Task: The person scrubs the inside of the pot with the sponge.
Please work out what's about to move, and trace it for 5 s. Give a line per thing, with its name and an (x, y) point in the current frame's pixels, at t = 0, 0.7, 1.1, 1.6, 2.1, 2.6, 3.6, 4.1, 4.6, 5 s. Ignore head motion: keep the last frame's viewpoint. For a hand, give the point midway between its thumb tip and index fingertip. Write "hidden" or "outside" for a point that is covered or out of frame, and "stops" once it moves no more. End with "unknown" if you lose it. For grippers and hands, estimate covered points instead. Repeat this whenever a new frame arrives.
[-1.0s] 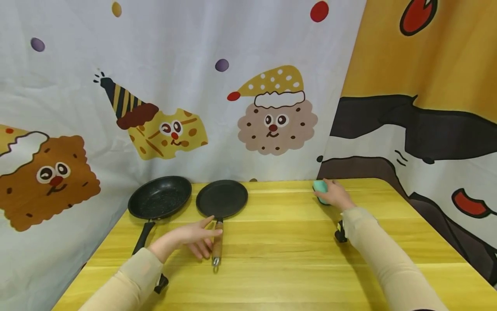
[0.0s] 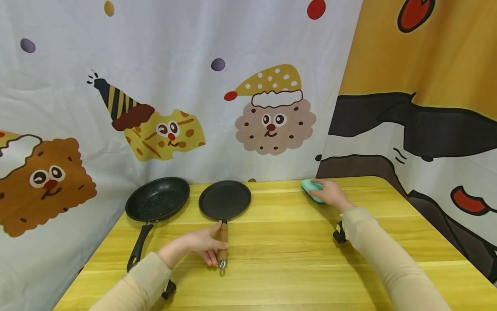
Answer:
flat black pan with wooden handle: (225, 205) (248, 204) (261, 203) stops
mint green sponge: (313, 191) (296, 192) (292, 192) (286, 197) (283, 200) (283, 204) (264, 208) (250, 202) (247, 192) (257, 187)
left hand: (224, 234) (249, 233) (263, 233) (268, 233) (271, 236) (271, 237) (274, 240) stops
right hand: (313, 185) (294, 188) (290, 190) (283, 199) (281, 203) (281, 207) (260, 211) (248, 206) (245, 196) (255, 189)

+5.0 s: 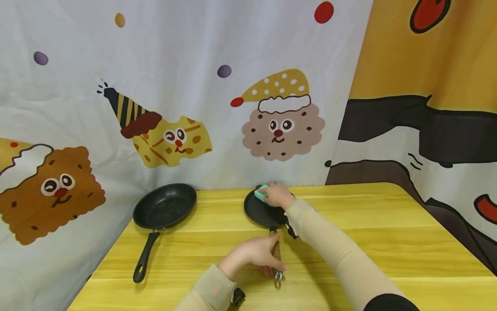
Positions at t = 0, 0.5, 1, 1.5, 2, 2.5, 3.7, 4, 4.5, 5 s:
mint green sponge: (264, 194) (288, 201) (291, 211) (273, 217) (255, 212) (256, 202) (270, 214) (260, 215) (249, 209) (253, 199)
left hand: (284, 250) (285, 251) (284, 252) (283, 252) (284, 255) (285, 256) (286, 263) (284, 254) (285, 264) (283, 254)
right hand: (262, 195) (282, 202) (281, 214) (266, 215) (249, 209) (252, 203) (267, 216) (257, 218) (246, 210) (252, 198)

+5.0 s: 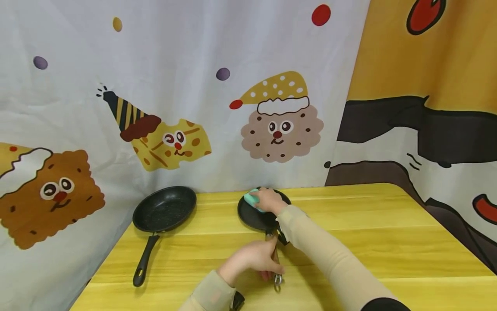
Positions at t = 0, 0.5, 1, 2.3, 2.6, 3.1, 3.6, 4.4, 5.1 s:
flat black pan with wooden handle: (265, 214) (267, 213) (268, 213) (265, 214) (269, 215) (271, 213) (272, 216) (276, 215) (306, 211)
mint green sponge: (253, 200) (271, 199) (272, 212) (251, 206) (258, 205) (267, 209) (279, 200) (295, 195) (328, 191)
left hand: (284, 255) (284, 257) (281, 255) (281, 263) (282, 256) (284, 258) (283, 254) (285, 256) (319, 251)
right hand: (252, 200) (268, 200) (268, 213) (248, 203) (255, 202) (265, 208) (275, 195) (299, 188) (333, 184)

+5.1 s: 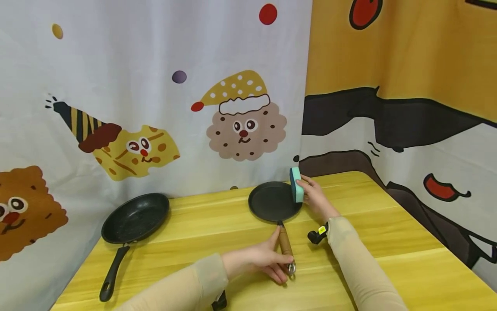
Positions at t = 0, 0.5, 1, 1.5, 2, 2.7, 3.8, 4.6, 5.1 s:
deep black frying pan with black handle: (134, 223) (134, 223) (134, 223) (134, 223) (134, 223) (133, 222) (168, 220) (192, 216) (206, 216)
mint green sponge: (297, 185) (302, 182) (308, 179) (298, 174) (268, 166) (210, 182) (192, 205) (214, 206) (226, 206)
left hand: (287, 243) (297, 240) (295, 237) (235, 240) (144, 228) (116, 254) (153, 255) (183, 252) (207, 252)
right hand: (301, 177) (306, 175) (312, 171) (302, 165) (269, 158) (209, 174) (190, 204) (213, 208) (226, 208)

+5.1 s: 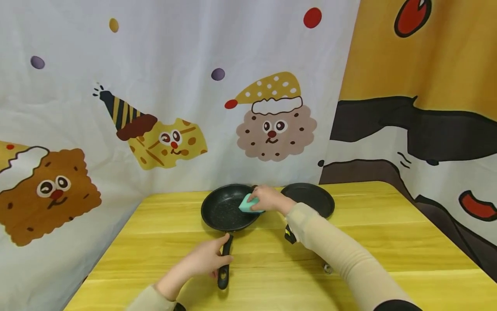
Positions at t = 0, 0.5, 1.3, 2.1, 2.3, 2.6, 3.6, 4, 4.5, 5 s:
deep black frying pan with black handle: (231, 212) (244, 209) stops
mint green sponge: (250, 204) (263, 200) (265, 201) (262, 208) (260, 212) (259, 214) (247, 214) (236, 210) (233, 204) (236, 198)
left hand: (234, 247) (249, 241) (254, 239) (254, 238) (254, 238) (253, 237) (253, 238) stops
right hand: (249, 206) (263, 203) (266, 203) (268, 206) (264, 210) (261, 214) (241, 214) (236, 207) (230, 208) (238, 200)

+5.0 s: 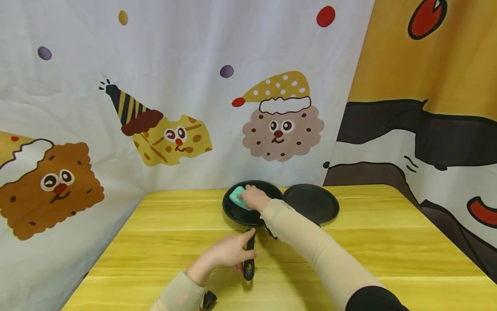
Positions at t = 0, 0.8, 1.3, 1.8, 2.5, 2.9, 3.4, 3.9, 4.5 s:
mint green sponge: (240, 198) (260, 190) (264, 191) (265, 194) (270, 210) (262, 216) (247, 214) (235, 206) (236, 203)
right hand: (242, 200) (268, 193) (271, 196) (272, 199) (269, 208) (257, 215) (246, 213) (233, 204) (233, 201)

